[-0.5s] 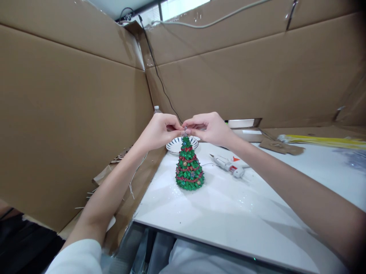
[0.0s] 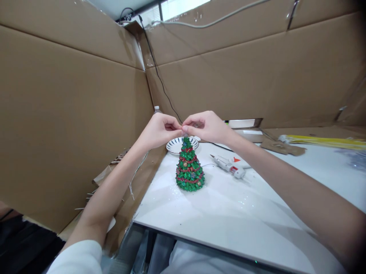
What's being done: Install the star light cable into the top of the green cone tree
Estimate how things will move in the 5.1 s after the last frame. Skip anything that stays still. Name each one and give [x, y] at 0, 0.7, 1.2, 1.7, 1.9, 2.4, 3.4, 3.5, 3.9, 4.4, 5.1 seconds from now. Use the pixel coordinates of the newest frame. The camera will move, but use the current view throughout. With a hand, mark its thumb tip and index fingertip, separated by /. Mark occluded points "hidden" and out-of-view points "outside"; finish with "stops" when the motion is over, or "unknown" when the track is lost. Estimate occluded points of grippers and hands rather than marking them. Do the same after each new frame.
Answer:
left hand: [187, 133]/[183, 135] [184, 132]/[179, 137] [185, 132]/[179, 137] [185, 132]/[180, 137] [185, 134]/[179, 138] [185, 132]/[179, 137] [185, 134]/[179, 138] [185, 134]/[180, 138] [185, 131]/[178, 138] [177, 136]/[183, 137] [172, 141]/[178, 137]
right hand: [186, 129]/[184, 132] [185, 127]/[196, 133] [184, 127]/[196, 134] [185, 128]/[196, 135] [184, 128]/[194, 135] [185, 127]/[193, 136] [187, 129]/[193, 138] [187, 128]/[193, 137] [187, 125]/[193, 136] [196, 135]/[188, 132] [198, 142]/[187, 131]

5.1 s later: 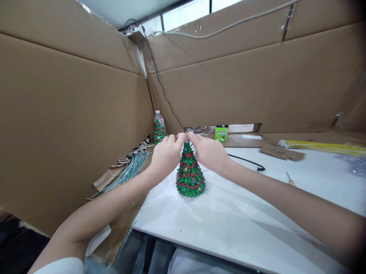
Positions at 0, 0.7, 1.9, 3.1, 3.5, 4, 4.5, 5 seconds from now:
left hand: [173, 146]/[179, 142] [175, 143]/[178, 142] [174, 145]/[179, 142] [183, 132]/[190, 135] [181, 134]/[190, 135] [181, 133]/[189, 134] [180, 134]/[186, 130] [179, 134]/[187, 127]
right hand: [198, 147]/[187, 136] [199, 146]/[188, 135] [201, 144]/[188, 136] [187, 131]/[186, 136] stops

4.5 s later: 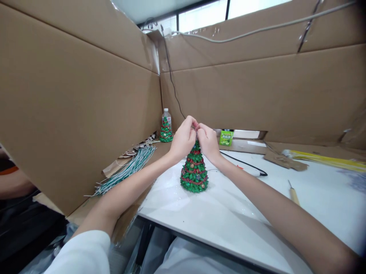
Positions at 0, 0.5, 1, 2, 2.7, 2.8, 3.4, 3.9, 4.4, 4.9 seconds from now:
right hand: [201, 130]/[198, 136] [200, 130]/[195, 135] [200, 130]/[190, 131] [200, 130]/[191, 133] [200, 130]/[195, 136] stops

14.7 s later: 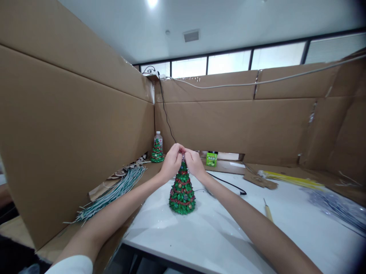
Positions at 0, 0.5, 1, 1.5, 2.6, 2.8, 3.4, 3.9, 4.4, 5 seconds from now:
green decorated cone Christmas tree with star topper: [182, 191] [182, 191] [182, 191] [182, 191] [182, 191] [182, 189] [182, 190] [186, 194] [193, 190] [193, 191]
left hand: [179, 154]/[186, 153] [179, 154]/[185, 153] [179, 154]/[185, 153] [179, 154]/[185, 153] [177, 149]/[181, 148] [173, 145]/[176, 144] [173, 146]/[175, 145] [175, 147]/[176, 147] [178, 149]/[178, 148] [179, 151]/[180, 150]
right hand: [186, 153]/[178, 153] [186, 153]/[178, 154] [186, 153]/[178, 153] [186, 152]/[178, 154] [187, 150]/[186, 156] [181, 147]/[185, 153] [182, 158]/[185, 159] [190, 159]/[194, 159] [197, 158]/[195, 155] [197, 161]/[192, 157]

